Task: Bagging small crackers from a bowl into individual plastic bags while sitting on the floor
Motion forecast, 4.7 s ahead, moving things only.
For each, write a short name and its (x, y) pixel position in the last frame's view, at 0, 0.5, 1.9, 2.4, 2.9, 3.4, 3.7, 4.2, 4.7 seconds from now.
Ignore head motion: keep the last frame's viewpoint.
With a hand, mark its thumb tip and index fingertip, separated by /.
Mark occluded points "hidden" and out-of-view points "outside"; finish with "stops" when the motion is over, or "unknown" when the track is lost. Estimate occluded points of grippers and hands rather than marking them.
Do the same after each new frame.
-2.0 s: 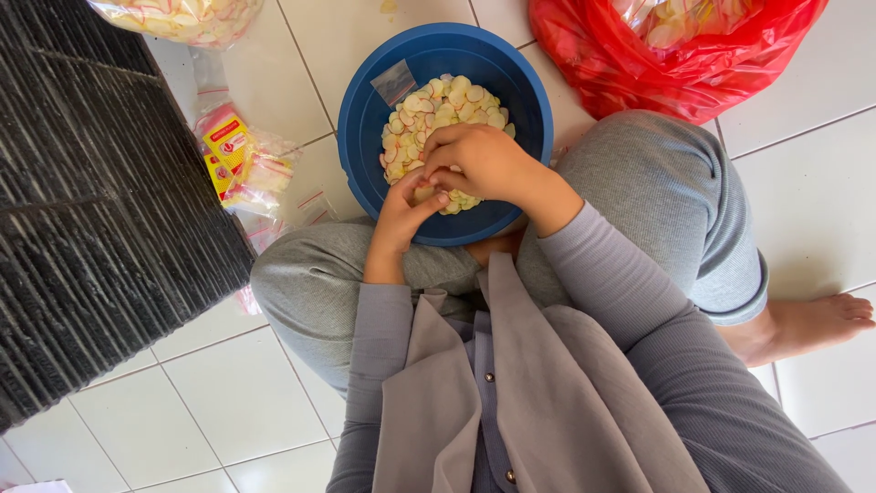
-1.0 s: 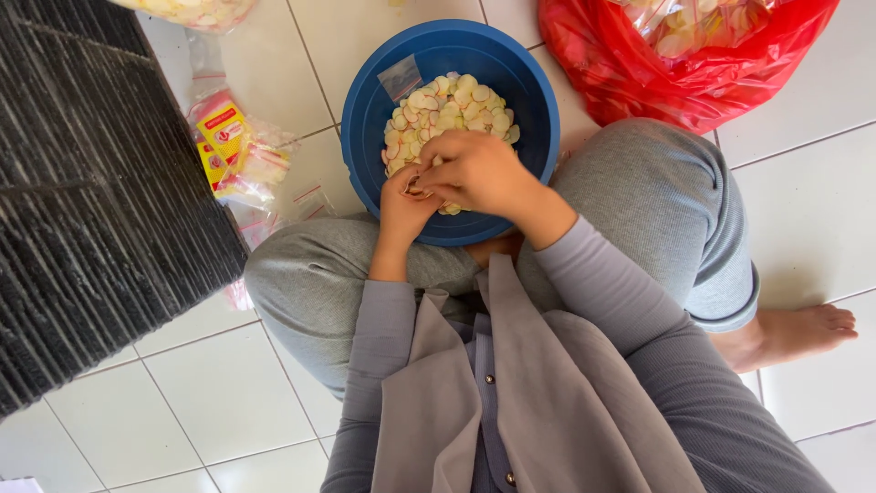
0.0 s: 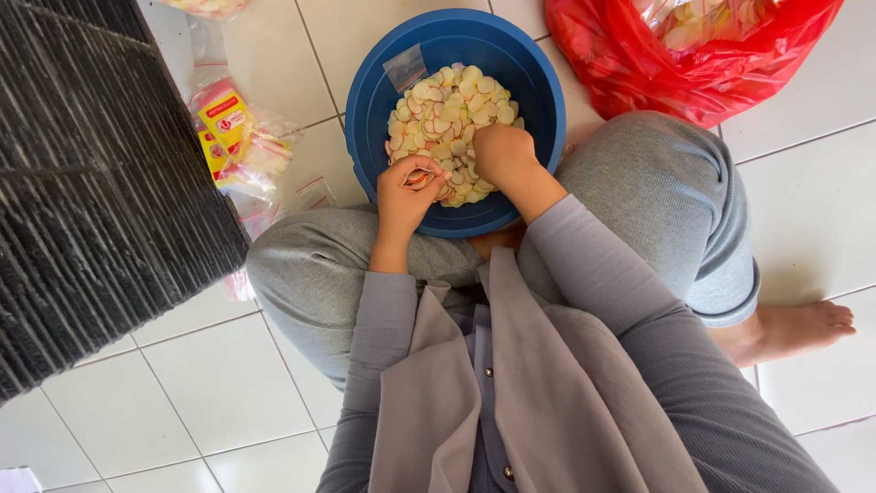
small clear zip bag: (419, 178) (423, 181) (430, 180) (446, 171) outside hidden hidden hidden hidden
small clear zip bag: (405, 68) (405, 68) (405, 68) (405, 68) (405, 68) (399, 73) (412, 163) (442, 163) (434, 159)
left hand: (453, 175)/(442, 172) (451, 179)/(445, 175) (450, 181)/(449, 169) (430, 155)/(438, 155) (429, 153)/(435, 141) (420, 150)/(426, 142) (403, 136)/(422, 122) (440, 157)/(449, 160) (434, 154)/(431, 164)
right hand: (487, 152)/(490, 157) (465, 152)/(461, 144) (443, 175)/(438, 173) (458, 157)/(448, 149) outside (407, 68)/(403, 53) (419, 170)/(423, 165) (446, 162)/(448, 159) (446, 156)/(451, 158)

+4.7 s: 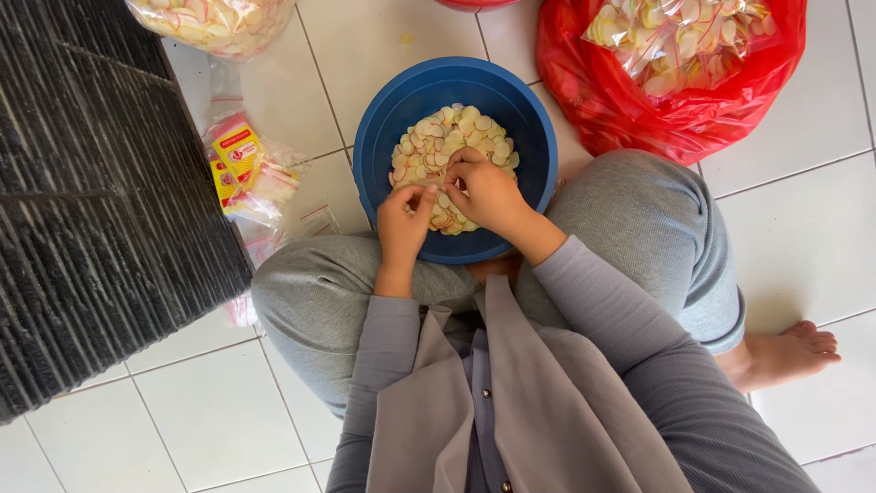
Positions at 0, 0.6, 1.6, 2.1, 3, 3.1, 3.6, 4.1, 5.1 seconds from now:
small clear zip bag: (437, 189) (437, 194) (427, 194) (416, 194) (414, 195) (417, 193) (430, 195) (401, 195) (431, 204)
left hand: (437, 184)/(433, 194) (437, 199)/(443, 208) (457, 203)/(434, 165) (435, 193)/(422, 174) (439, 197)/(420, 182) (439, 195)/(420, 179) (447, 195)/(438, 179) (417, 187)/(404, 164) (438, 201)/(434, 184)
right hand: (448, 187)/(453, 189) (453, 183)/(447, 184) (439, 189)/(434, 186) (430, 195)/(430, 194) (453, 203)/(454, 204) (455, 188)/(457, 187) (442, 196)/(449, 196) (468, 153)/(465, 150) (431, 203)/(433, 190)

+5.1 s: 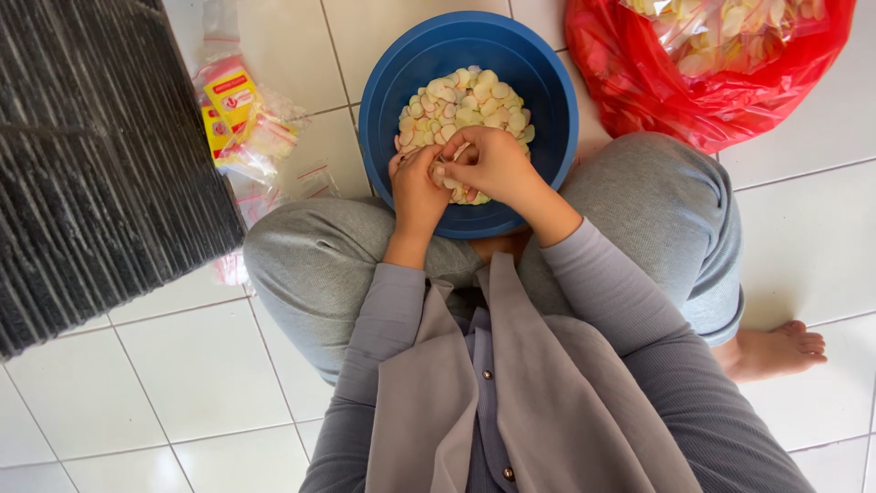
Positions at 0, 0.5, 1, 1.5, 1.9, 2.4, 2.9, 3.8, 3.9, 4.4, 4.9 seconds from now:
small clear zip bag: (441, 173) (426, 169) (425, 169) (441, 176) (432, 172) (435, 170) (443, 175) (450, 180) (449, 179) (446, 180) (407, 172)
left hand: (448, 171)/(446, 152) (455, 161)/(442, 162) (450, 162)/(439, 157) (462, 173)/(454, 150) (457, 171)/(448, 159) (458, 169)/(449, 158) (466, 175)/(456, 158) (476, 183)/(464, 171) (477, 184)/(463, 172) (470, 178)/(457, 176) (421, 160)/(407, 159)
right hand: (442, 171)/(445, 158) (477, 105)/(470, 74) (472, 134)/(459, 127) (440, 167)/(435, 172) (472, 129)/(463, 113) (464, 137)/(456, 125) (447, 161)/(436, 162) (453, 176)/(447, 177) (453, 171)/(446, 175) (448, 167)/(438, 180) (465, 138)/(455, 142)

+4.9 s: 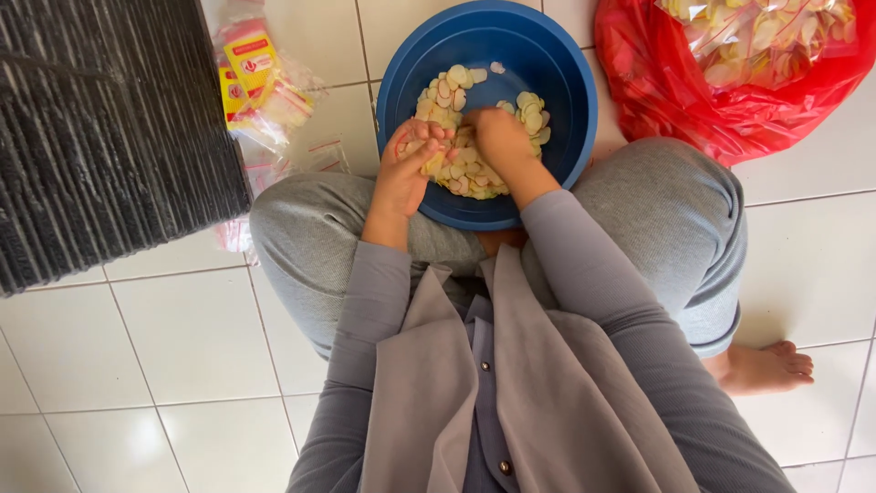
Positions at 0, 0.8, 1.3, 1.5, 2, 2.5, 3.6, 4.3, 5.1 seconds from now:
small clear zip bag: (424, 152) (456, 161) (459, 158) (447, 158) (442, 151) (461, 159) (463, 159) (461, 159) (511, 151)
left hand: (439, 140)/(425, 138) (485, 163)/(483, 139) (492, 174)/(485, 149) (482, 173)/(464, 163) (473, 158)/(462, 136) (483, 168)/(476, 141) (487, 170)/(487, 155) (486, 170)/(483, 148) (490, 135)/(502, 115)
right hand: (482, 126)/(472, 129) (462, 157)/(442, 149) (462, 132)/(452, 123) (486, 108)/(479, 97) (492, 136)/(483, 127) (472, 153)/(464, 154) (477, 158)/(468, 151) (475, 160)/(466, 162) (513, 138)/(506, 134)

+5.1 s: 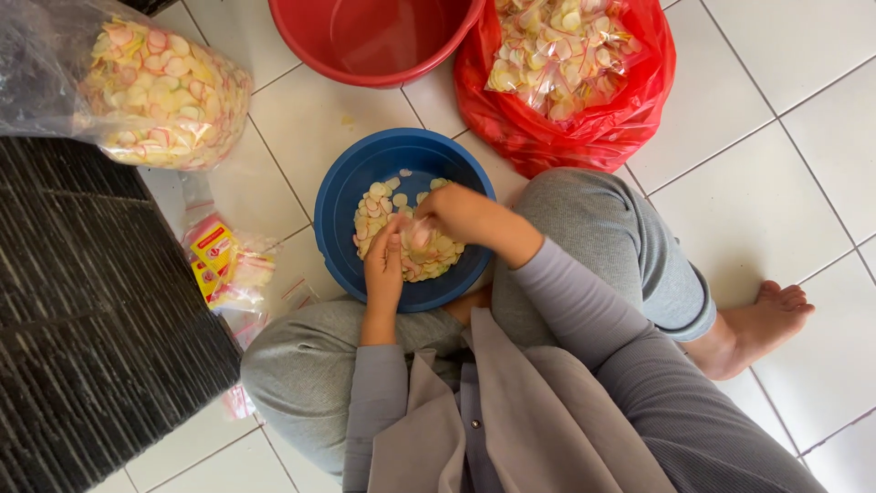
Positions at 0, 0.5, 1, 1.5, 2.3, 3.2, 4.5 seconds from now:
small clear zip bag: (420, 237) (611, 73) (602, 85) stops
small clear zip bag: (300, 294) (300, 294) (286, 286) (273, 277) (386, 239) stops
left hand: (397, 233)/(403, 214) (404, 239)/(407, 229) (271, 314)/(282, 300) (239, 328)/(240, 323) (399, 244)/(397, 267) (387, 251)/(395, 261) (384, 246)/(387, 252)
right hand: (425, 225)/(420, 223) (620, 55)/(624, 58) (293, 284)/(283, 291) (292, 277)/(286, 277) (396, 245)/(397, 247) (396, 249)/(398, 251) (391, 254)/(391, 250)

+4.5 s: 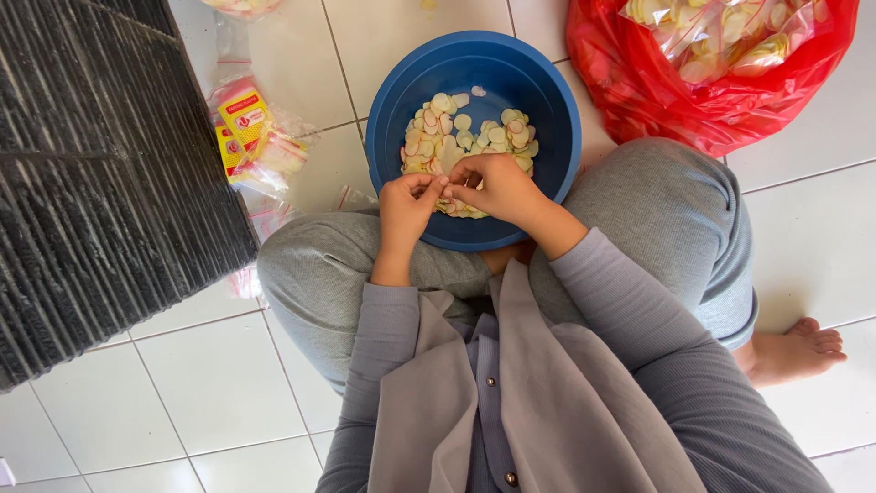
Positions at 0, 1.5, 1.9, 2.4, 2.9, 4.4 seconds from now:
small clear zip bag: (443, 175) (424, 180) (417, 177) (438, 191) (428, 186) (441, 189)
left hand: (443, 177)/(443, 184) (445, 177)/(436, 176) (453, 177)/(426, 161) (453, 189)/(448, 170) (458, 188)/(439, 182) (472, 194)/(461, 182)
right hand: (450, 189)/(450, 184) (446, 150)/(443, 165) (460, 165)/(465, 167) (444, 189)/(433, 188) (463, 180)/(462, 183) (442, 174)/(430, 173)

